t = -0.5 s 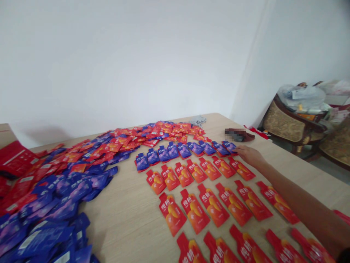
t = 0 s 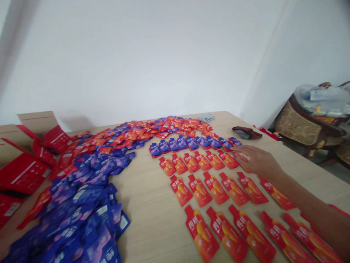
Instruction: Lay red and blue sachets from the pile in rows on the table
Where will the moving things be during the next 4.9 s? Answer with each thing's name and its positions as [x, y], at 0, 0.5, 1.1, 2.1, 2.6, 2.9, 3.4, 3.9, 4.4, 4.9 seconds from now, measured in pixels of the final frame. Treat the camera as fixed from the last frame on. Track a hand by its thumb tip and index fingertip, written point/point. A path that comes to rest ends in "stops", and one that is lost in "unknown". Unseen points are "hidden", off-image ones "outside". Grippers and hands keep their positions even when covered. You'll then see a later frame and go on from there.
blue sachet: [121, 222] [121, 222] [121, 222] [133, 228] [201, 196] [189, 188] [165, 167] stops
right hand: [238, 155]/[232, 150] outside [126, 230]/[129, 216] [139, 225]/[141, 212] [215, 200]/[212, 188] [198, 192]/[191, 186] [175, 170]/[170, 172] [173, 168]/[169, 169] [173, 169]/[166, 170] [172, 173]/[169, 172]

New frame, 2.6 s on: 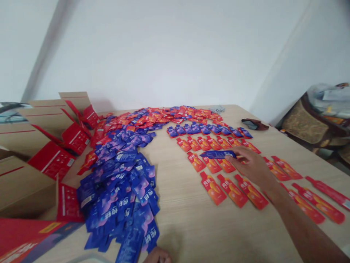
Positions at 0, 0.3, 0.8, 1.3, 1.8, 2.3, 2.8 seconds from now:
blue sachet: [218, 154] [209, 151] [183, 141] stops
right hand: [228, 157]/[226, 151] [214, 154]/[209, 151] [191, 145]/[187, 147] [189, 144]/[185, 145] [189, 145]/[183, 146] [188, 148]/[184, 148] [182, 145]/[184, 143]

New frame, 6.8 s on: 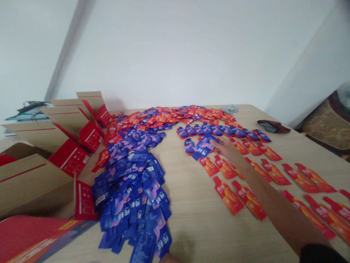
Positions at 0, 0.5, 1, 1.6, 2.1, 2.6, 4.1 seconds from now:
blue sachet: [204, 147] [215, 139] [220, 143] [210, 143] [205, 144] stops
right hand: [210, 142]/[210, 140] [219, 143]/[222, 141] [218, 146]/[219, 147] [210, 144]/[212, 144] [206, 146]/[209, 144] [207, 147]/[211, 144] [178, 197]/[176, 187]

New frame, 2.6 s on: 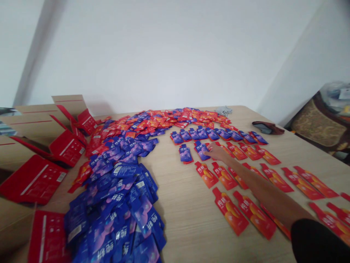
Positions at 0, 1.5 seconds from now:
left hand: [131, 232]/[135, 204] outside
right hand: [204, 153]/[208, 149] [175, 221]/[171, 207]

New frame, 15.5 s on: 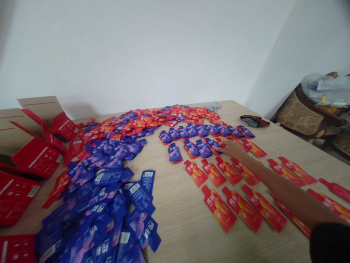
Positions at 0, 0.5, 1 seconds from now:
right hand: [216, 149]/[220, 147] [213, 161]/[213, 153] [159, 243]/[160, 205]

